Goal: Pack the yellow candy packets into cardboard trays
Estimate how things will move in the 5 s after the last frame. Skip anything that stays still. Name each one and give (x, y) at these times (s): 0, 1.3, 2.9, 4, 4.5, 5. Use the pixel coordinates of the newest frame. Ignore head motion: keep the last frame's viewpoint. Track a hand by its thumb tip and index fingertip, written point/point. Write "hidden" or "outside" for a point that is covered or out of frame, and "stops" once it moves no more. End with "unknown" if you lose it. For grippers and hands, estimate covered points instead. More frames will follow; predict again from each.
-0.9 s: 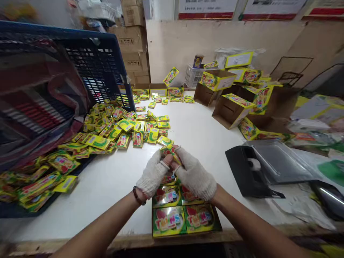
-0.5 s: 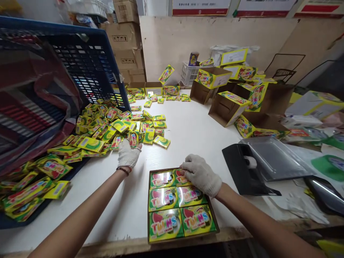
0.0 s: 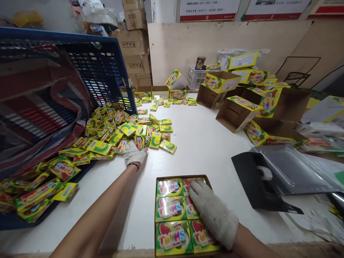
yellow candy packet: (138, 143) (166, 191) hidden (170, 188) stops
yellow candy packet: hidden hidden hidden (183, 239) (174, 241) (174, 241)
yellow candy packet: hidden hidden (113, 158) (113, 158) (113, 158) (145, 165)
left hand: (146, 148)/(135, 143) (159, 200)/(162, 181) unknown
right hand: (197, 199)/(187, 196) (174, 184)/(172, 168) (162, 195)/(158, 177) (205, 217)/(203, 224) (201, 218)/(194, 200) (193, 199)/(192, 175)

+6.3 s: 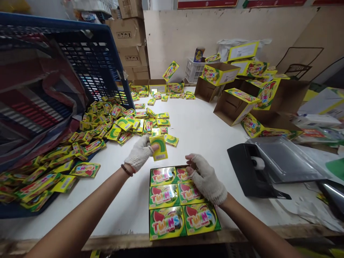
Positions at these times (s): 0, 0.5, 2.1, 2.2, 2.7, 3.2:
yellow candy packet: (159, 148) (190, 163) hidden hidden hidden hidden
left hand: (159, 144)/(159, 141) (190, 175)/(200, 171) unknown
right hand: (189, 166)/(186, 157) (192, 147)/(184, 149) unknown

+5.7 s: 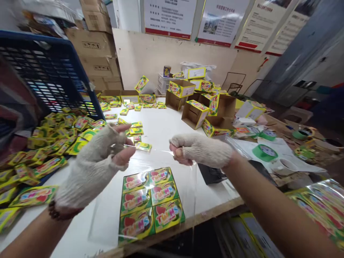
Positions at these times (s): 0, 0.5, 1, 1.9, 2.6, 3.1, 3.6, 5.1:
cardboard tray filled with candy packets: (150, 203) (150, 203) (150, 203) (150, 203) (150, 203) (150, 203) (152, 198) (165, 169)
clear plastic cover sheet: (144, 195) (152, 203) (152, 205) (149, 202) (150, 206) (152, 202) (151, 198) (165, 168)
left hand: (135, 150)/(125, 130) (130, 172)/(129, 179) (171, 188)/(172, 180) (175, 194)/(177, 180) (176, 195)/(177, 180) (175, 189)/(177, 179) (148, 236)/(166, 229) (166, 194)/(169, 189)
right hand: (173, 153)/(179, 155) (168, 169)/(165, 169) (171, 176)/(166, 171) unknown

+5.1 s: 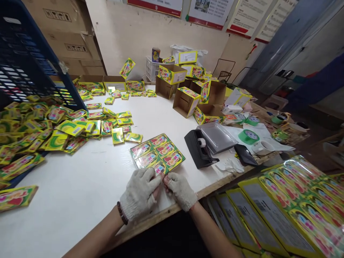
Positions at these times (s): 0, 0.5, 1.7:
cardboard tray filled with candy packets: (157, 159) (156, 158) (165, 157)
clear plastic cover sheet: (157, 158) (156, 156) (164, 156)
left hand: (159, 183)/(162, 178) (152, 165)/(151, 163) (156, 181)/(160, 183)
right hand: (163, 177)/(166, 187) (170, 159)/(172, 167) (214, 165)/(215, 170)

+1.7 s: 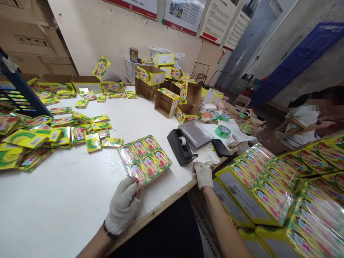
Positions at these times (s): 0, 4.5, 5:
empty yellow cardboard tray: (188, 115) (173, 116) (101, 94)
right hand: (194, 162)/(195, 167) (160, 110)/(163, 106) (106, 111)/(110, 113)

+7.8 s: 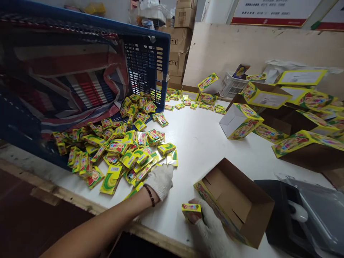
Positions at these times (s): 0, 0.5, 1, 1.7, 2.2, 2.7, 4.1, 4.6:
stack of yellow candy packets: (192, 211) (181, 222) (191, 208) (181, 229) (185, 221) (178, 216) hidden hidden
left hand: (168, 179)/(171, 174) (140, 179)/(141, 176) (163, 204)/(162, 193) (177, 203)/(177, 201) (150, 193)/(155, 183) unknown
right hand: (194, 212)/(191, 203) (189, 227)/(180, 205) (190, 206)/(190, 193) (184, 243)/(179, 211) (185, 227)/(183, 205) (177, 211)/(178, 190) unknown

